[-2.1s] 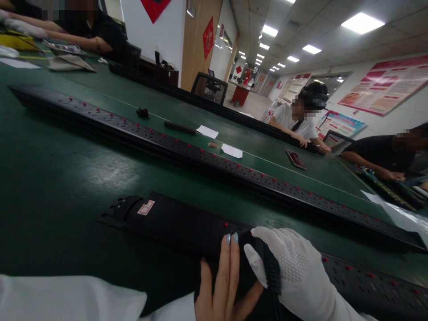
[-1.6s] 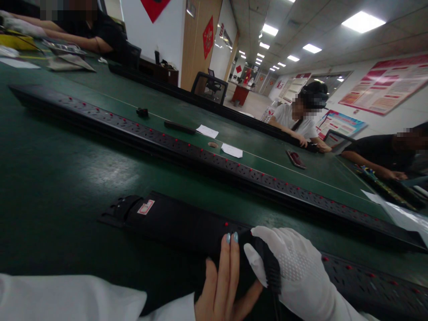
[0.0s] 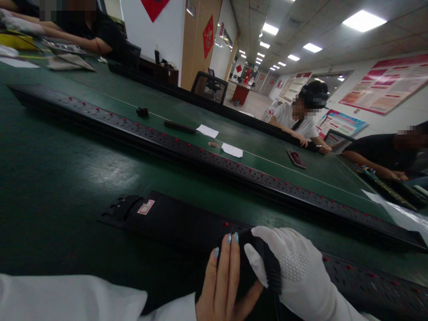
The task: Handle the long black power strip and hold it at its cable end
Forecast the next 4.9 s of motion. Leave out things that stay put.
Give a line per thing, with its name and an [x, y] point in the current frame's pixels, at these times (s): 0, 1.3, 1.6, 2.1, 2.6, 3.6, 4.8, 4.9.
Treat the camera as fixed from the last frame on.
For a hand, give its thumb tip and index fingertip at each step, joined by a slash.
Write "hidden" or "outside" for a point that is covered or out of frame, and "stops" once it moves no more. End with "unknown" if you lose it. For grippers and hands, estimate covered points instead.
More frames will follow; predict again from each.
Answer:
left hand: [257, 281]/[259, 256] [259, 280]/[253, 255] [259, 280]/[253, 252] [258, 279]/[254, 253] [256, 280]/[258, 257] [256, 279]/[250, 251] [257, 280]/[252, 252] [257, 280]/[254, 254]

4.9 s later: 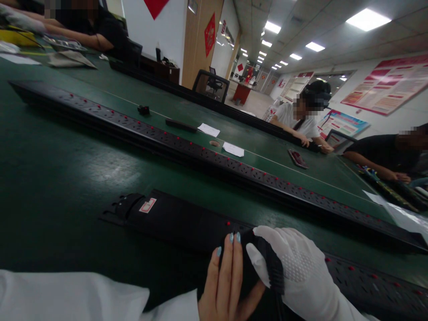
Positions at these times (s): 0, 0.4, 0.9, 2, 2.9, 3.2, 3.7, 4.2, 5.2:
black power plug with cable: [265, 251] [265, 251] [266, 252] [266, 253] [283, 240] [253, 226] [236, 238] [236, 246] [234, 244]
left hand: [259, 280]/[256, 254] [259, 279]/[254, 256] [260, 282]/[260, 255] [236, 318]/[251, 272] [217, 309]/[238, 267] [214, 312]/[235, 266] [217, 305]/[232, 267] [223, 292]/[233, 268] [221, 287]/[230, 266]
right hand: [253, 243]/[257, 235] [254, 245]/[258, 233] [255, 246]/[258, 234] [256, 245]/[258, 236] [277, 238]/[275, 218] [243, 221]/[242, 218] [224, 233]/[234, 221] [226, 236]/[234, 221] [226, 238]/[233, 217]

